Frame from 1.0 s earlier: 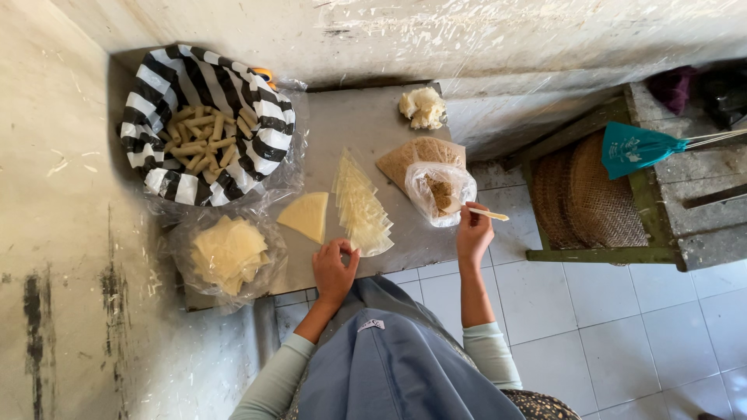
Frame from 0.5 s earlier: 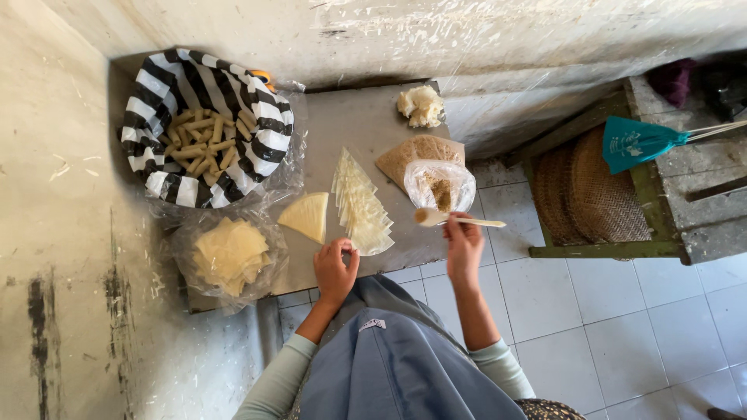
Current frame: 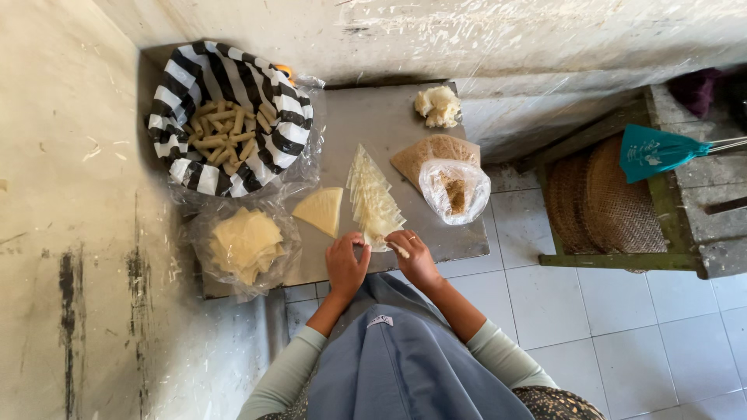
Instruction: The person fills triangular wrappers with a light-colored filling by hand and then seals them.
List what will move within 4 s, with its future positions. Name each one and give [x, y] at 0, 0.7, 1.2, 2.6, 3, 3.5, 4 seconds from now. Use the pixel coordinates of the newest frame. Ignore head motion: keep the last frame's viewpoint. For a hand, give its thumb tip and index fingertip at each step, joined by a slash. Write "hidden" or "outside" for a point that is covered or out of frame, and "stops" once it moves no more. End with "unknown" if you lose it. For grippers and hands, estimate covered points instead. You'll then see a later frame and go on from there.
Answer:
small cream-colored spoon: [394, 246] [479, 193] stops
left hand: [369, 246]/[359, 238] [374, 254]/[364, 236] [371, 251]/[371, 246] [374, 233]/[365, 231] [370, 229]/[364, 227] [372, 232]/[368, 229] [366, 234]/[354, 226]
right hand: [394, 246]/[389, 239] [462, 196]/[473, 190] [395, 244]/[400, 239] [384, 231]/[387, 228] [384, 225]/[385, 223] [385, 229]/[383, 228] [396, 250]/[380, 230]

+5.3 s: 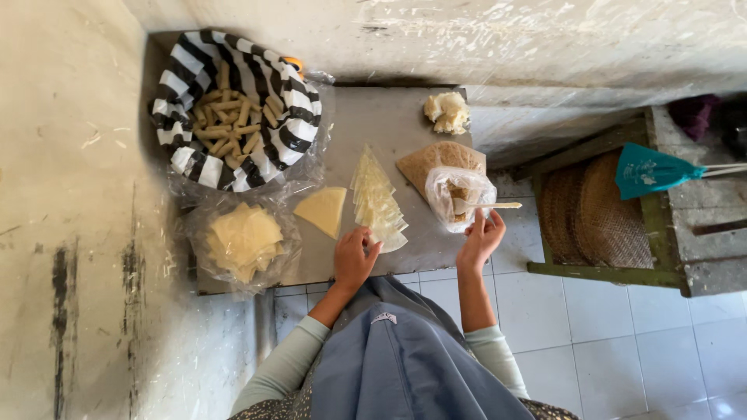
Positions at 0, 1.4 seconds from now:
small cream-colored spoon: [487, 207] [402, 228]
right hand: [480, 211]/[489, 212] [396, 229]/[398, 226]

